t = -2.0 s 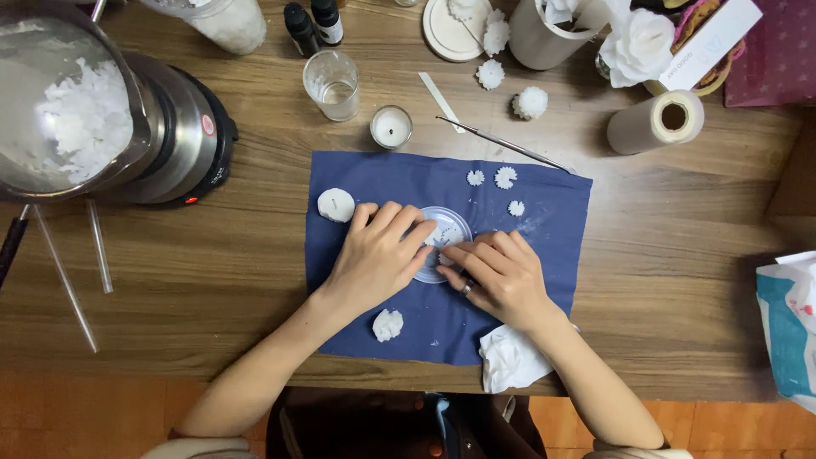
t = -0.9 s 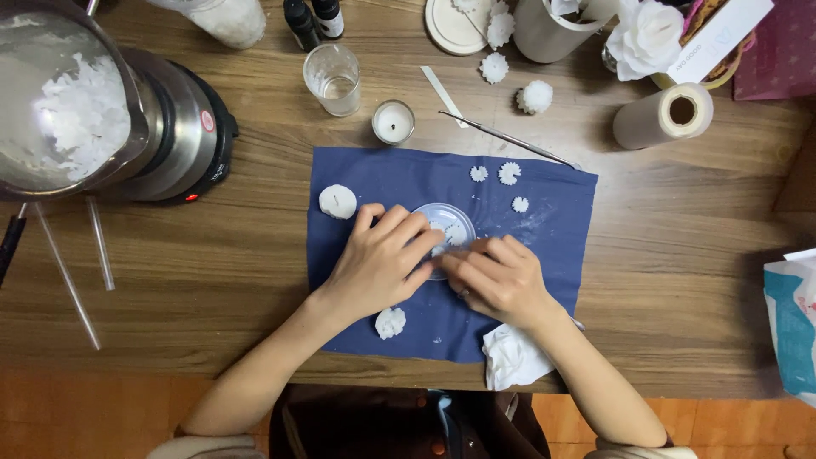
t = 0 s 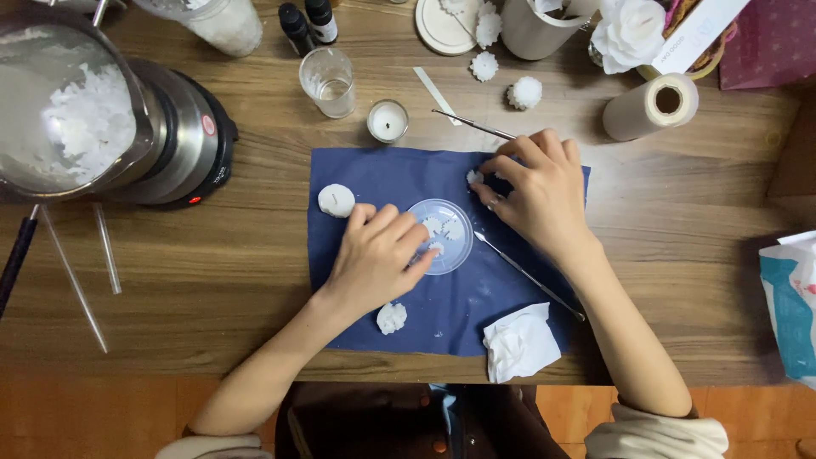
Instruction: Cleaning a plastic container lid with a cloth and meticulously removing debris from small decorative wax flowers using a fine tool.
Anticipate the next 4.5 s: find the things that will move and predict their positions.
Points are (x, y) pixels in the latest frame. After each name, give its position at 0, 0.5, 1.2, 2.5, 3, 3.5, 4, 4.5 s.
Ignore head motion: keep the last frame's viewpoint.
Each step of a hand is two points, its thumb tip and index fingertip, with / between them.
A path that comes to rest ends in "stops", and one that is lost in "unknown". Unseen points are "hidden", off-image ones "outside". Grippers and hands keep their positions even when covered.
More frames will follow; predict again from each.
small white wax flower: (474, 177) (455, 231) (438, 239) (445, 238) hidden hidden hidden hidden
left hand: (432, 246)/(421, 243) (433, 248)/(428, 245) (432, 244)/(429, 235) (433, 243)/(441, 226) (429, 246)/(434, 222) (430, 243)/(433, 224) (436, 246)/(450, 221) (434, 240)/(442, 225)
right hand: (481, 185)/(490, 173) (468, 234)/(469, 227) (452, 229)/(448, 235) (449, 244)/(453, 231) (450, 237)/(448, 226) (463, 232)/(463, 211) (485, 225)/(487, 205) (451, 236)/(451, 223)

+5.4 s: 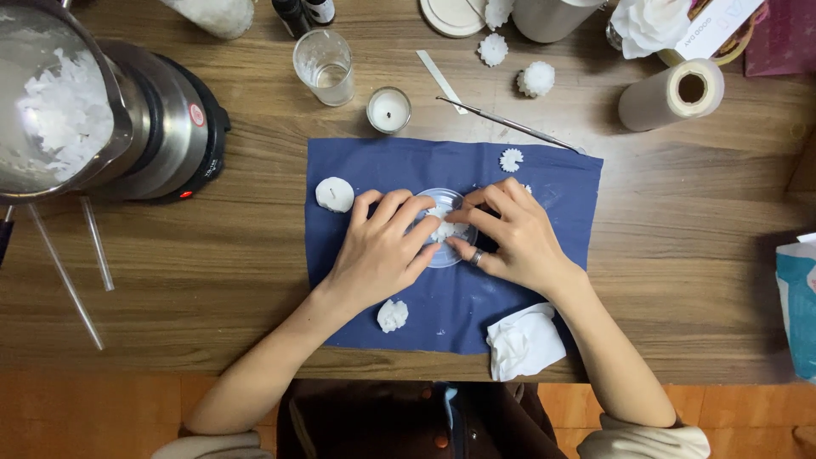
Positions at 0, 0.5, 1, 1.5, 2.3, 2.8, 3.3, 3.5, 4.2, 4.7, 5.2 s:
small white wax flower: (527, 189) (527, 189) (527, 189) (508, 192) (450, 245) (434, 237) (417, 229) (417, 229) (417, 229) (417, 229) (417, 221)
notched white wax flower: (511, 159) (511, 159) (511, 159) (511, 159) (511, 159) (511, 159) (513, 169) (509, 182) (435, 252) (434, 253) (424, 246)
left hand: (433, 238)/(434, 226) (434, 238)/(431, 231) (434, 234)/(431, 222) (432, 228)/(433, 217) (448, 247)/(455, 237) (426, 229)/(425, 220) (423, 236)/(406, 231) (423, 233)/(407, 227) (421, 226)/(407, 220) (411, 230)/(413, 219) (414, 224)/(409, 217)
right hand: (450, 235)/(450, 219) (454, 233)/(456, 215) (525, 201)/(536, 181) (510, 196)/(512, 196) (463, 236)/(456, 241) (502, 193)/(502, 189) (506, 175)/(514, 164) (501, 192)/(512, 177) (438, 262)/(436, 260) (435, 261)/(432, 256) (428, 256)/(429, 251)

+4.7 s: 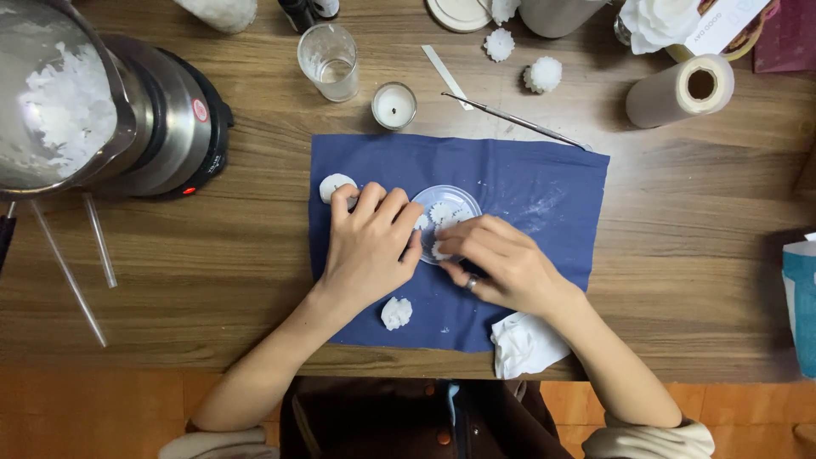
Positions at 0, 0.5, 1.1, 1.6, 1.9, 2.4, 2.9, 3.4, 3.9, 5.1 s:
notched white wax flower: (439, 250) (428, 243) (427, 241) (432, 240) (432, 239) (429, 236) stops
left hand: (415, 226)/(417, 215) (418, 221)/(413, 214) (419, 217)/(417, 210) (418, 224)/(423, 217) (423, 228)/(424, 220) (426, 238)/(426, 228) (427, 239)/(427, 232) (427, 240)/(429, 236) (424, 239)/(431, 232) (425, 237)/(432, 213)
right hand: (440, 258)/(436, 253) (432, 253)/(433, 248) (433, 250)/(433, 245) (440, 245)/(448, 229) (438, 244)/(440, 230) (452, 236)/(452, 235) (451, 234)/(447, 230) (456, 235)/(455, 227) (463, 230)/(469, 215) (458, 243)/(465, 229)

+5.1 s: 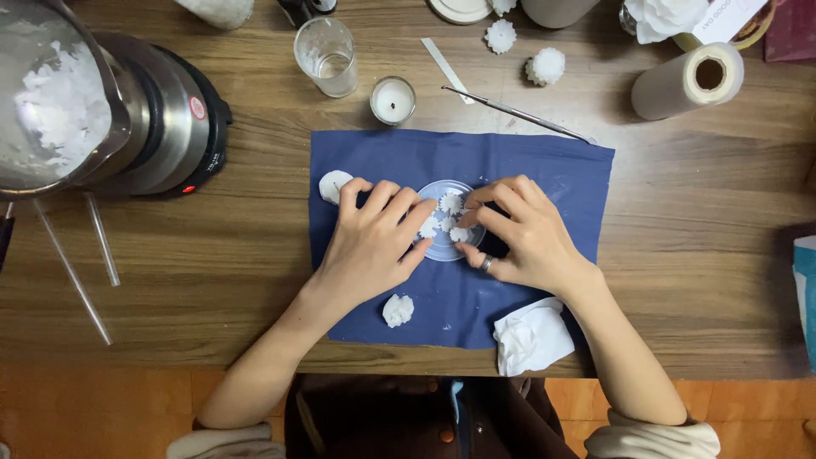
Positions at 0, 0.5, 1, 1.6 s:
metal spear-tipped sculpting tool: hidden (544, 268) (544, 267) (459, 238)
left hand: (425, 234)/(432, 210) (417, 210)/(432, 207) (434, 225)/(404, 245) (156, 219)/(188, 258)
right hand: (459, 240)/(466, 226) (543, 233)/(569, 234) (541, 272)/(547, 263) (497, 228)/(505, 217)

